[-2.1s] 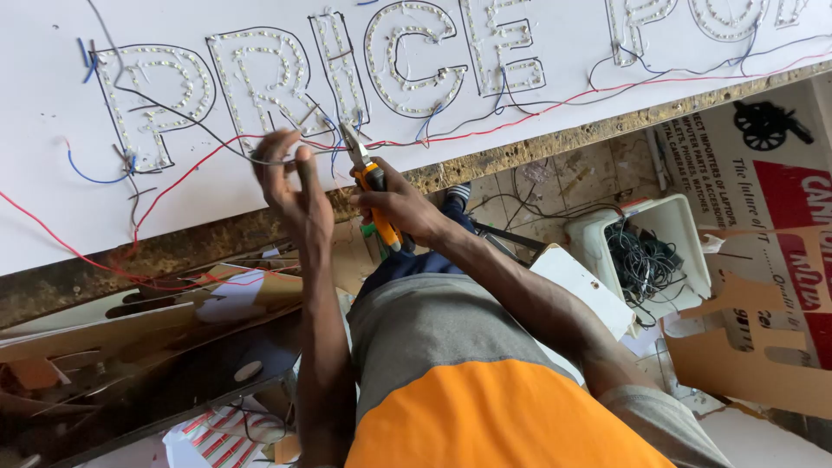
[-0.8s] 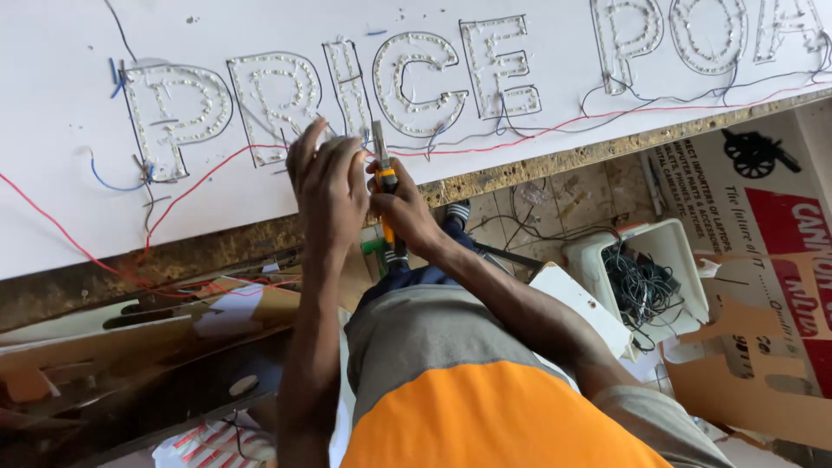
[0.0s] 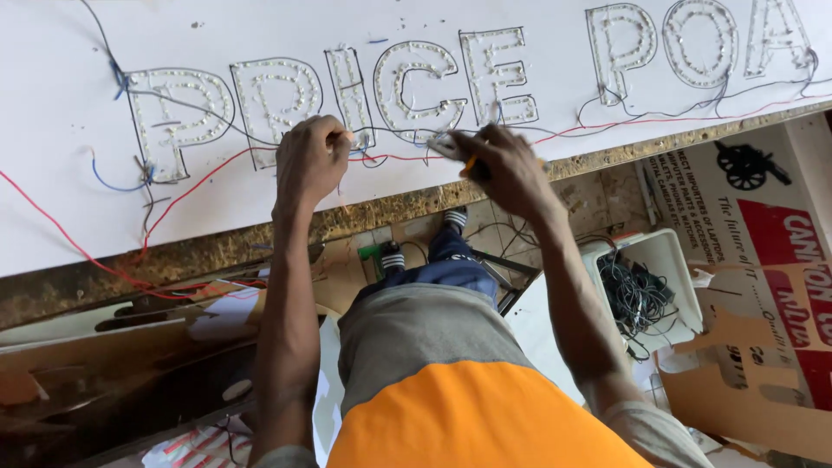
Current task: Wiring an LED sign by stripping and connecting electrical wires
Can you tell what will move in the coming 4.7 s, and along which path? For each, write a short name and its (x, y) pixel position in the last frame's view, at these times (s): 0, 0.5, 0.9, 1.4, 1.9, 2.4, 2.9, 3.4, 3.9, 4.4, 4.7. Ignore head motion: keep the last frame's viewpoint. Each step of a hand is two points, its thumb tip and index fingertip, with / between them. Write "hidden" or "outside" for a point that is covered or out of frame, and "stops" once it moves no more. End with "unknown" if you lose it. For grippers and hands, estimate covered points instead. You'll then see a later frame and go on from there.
orange and black pliers: (471, 157) (481, 133) stops
long thin black wire: (257, 140) (262, 145) (269, 140) (278, 144) (285, 143) (283, 141) (292, 121) (295, 134) (284, 135) (283, 142) (286, 135)
left hand: (344, 137)/(346, 144) (352, 137)/(354, 142) (356, 134)/(361, 143) (376, 160)/(374, 159) (377, 160)/(374, 162) (370, 150)/(367, 147) (373, 125)/(369, 132) (370, 136)/(370, 145) (365, 143)/(368, 136) (359, 150)/(371, 146) (363, 150)/(369, 147)
right hand: (464, 172)/(449, 136) (371, 157)/(365, 156) (371, 158)/(363, 155) (382, 154)/(375, 153) (383, 151)/(382, 154) (373, 133)/(369, 136) (377, 109)/(377, 108) (375, 119)/(377, 116) (379, 133)/(380, 132) stops

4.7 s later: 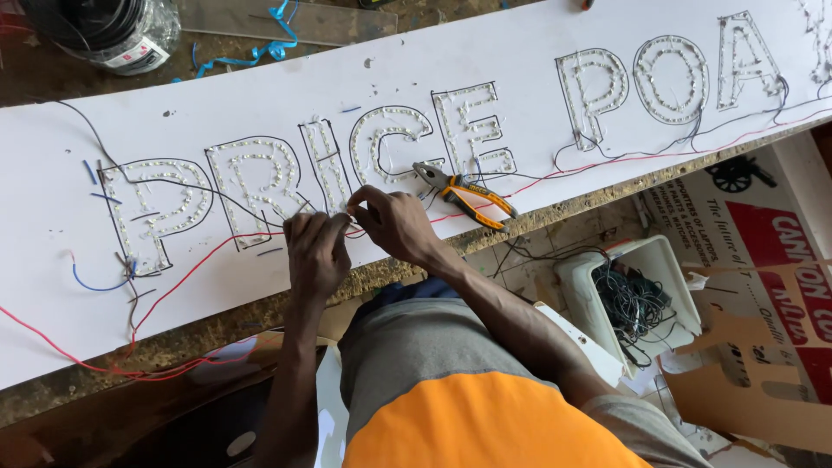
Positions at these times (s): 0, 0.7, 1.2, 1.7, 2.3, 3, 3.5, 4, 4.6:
left hand: (343, 224)/(349, 221) (332, 214)/(347, 219) (334, 209)/(347, 215) (339, 222)/(339, 226) (340, 220)/(342, 220) (338, 219)/(338, 226) (334, 226)/(335, 226) (332, 225)/(337, 224) (325, 218)/(332, 224)
right hand: (354, 212)/(352, 208) (346, 237)/(348, 226) (337, 225)/(334, 218) (345, 213)/(346, 216) (343, 206)/(340, 191) (348, 227)/(335, 224) (349, 222)/(338, 221) (340, 224)/(342, 226) (342, 234)/(322, 217)

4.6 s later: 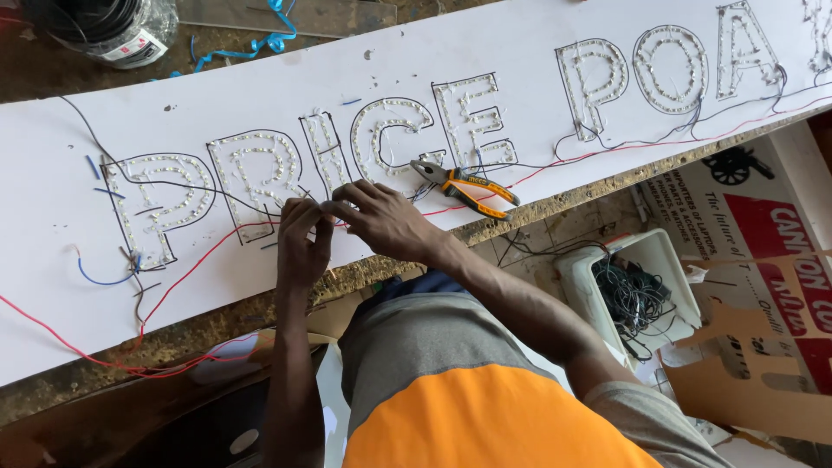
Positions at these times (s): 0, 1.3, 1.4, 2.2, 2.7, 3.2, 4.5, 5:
right hand: (347, 226)/(327, 208) (346, 212)/(352, 218) (352, 212)/(355, 221) (345, 212)/(342, 209) (339, 200)/(342, 208) (340, 205)/(339, 208) (340, 202)/(333, 191) (341, 204)/(341, 209)

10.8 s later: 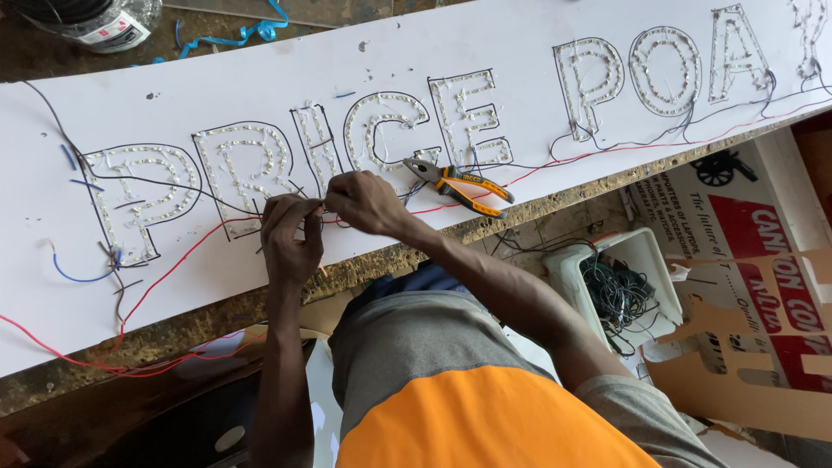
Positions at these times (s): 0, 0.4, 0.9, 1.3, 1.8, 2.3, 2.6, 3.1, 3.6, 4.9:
orange and black pliers: (454, 183) (454, 183) (454, 183) (454, 183) (454, 183) (454, 183) (452, 182) (453, 182) (476, 147) (366, 212)
long thin black wire: (244, 211) (242, 211) (244, 212) (244, 214) (244, 214) (247, 214) (252, 211) (245, 213) (246, 207) (228, 228)
left hand: (317, 204)/(322, 204) (317, 201)/(319, 203) (315, 200)/(320, 206) (316, 203)/(322, 207) (318, 206)/(322, 207) (330, 208)/(329, 201) (330, 208)/(331, 207) (327, 204)/(322, 196) (315, 210)/(324, 203) (311, 238)/(328, 231)
right hand: (325, 198)/(335, 209) (331, 200)/(330, 184) (337, 197)/(329, 207) (331, 201)/(332, 203) (323, 200)/(344, 212) (347, 189)/(345, 194) (442, 200)/(441, 171) (459, 201)/(448, 171) (472, 165)/(449, 157) (371, 224)/(362, 193)

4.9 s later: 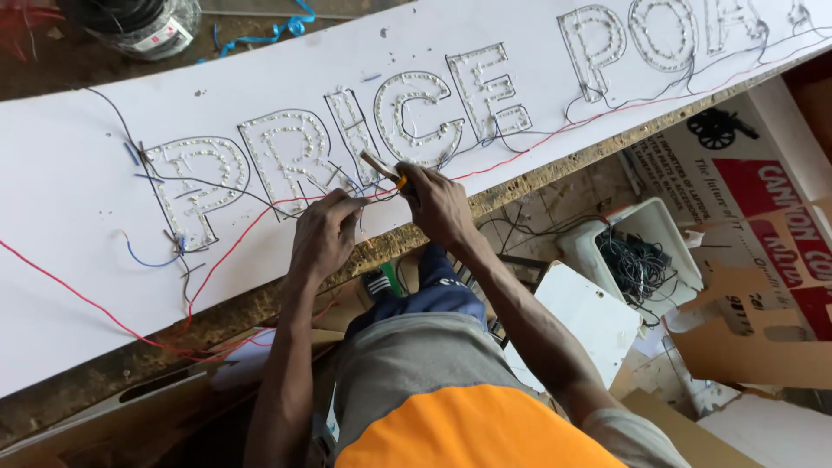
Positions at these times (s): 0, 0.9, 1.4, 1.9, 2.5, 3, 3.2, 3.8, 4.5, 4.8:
orange and black pliers: (403, 183) (391, 184) (395, 187) (394, 191) (427, 197) (403, 202) (405, 202) (341, 258) (334, 245) (338, 246)
long thin black wire: (279, 208) (257, 191) (261, 203) (261, 197) (278, 180) (259, 202) (254, 214) (229, 213) (232, 229) (250, 224)
left hand: (355, 212)/(370, 205) (345, 203)/(325, 209) (252, 215)/(226, 203) (258, 193)/(264, 174) (349, 210)/(331, 185) (344, 218)/(332, 214) (292, 217)/(282, 214) (301, 205)/(298, 206) (308, 225)/(303, 231) (284, 241)/(266, 237)
right hand: (406, 198)/(396, 167) (369, 197)/(378, 173) (371, 203)/(378, 179) (372, 206)/(375, 179) (411, 206)/(407, 172) (389, 215)/(383, 180) (392, 216)/(385, 183) (330, 275)/(320, 250) (315, 267)/(314, 229) (322, 265)/(316, 232)

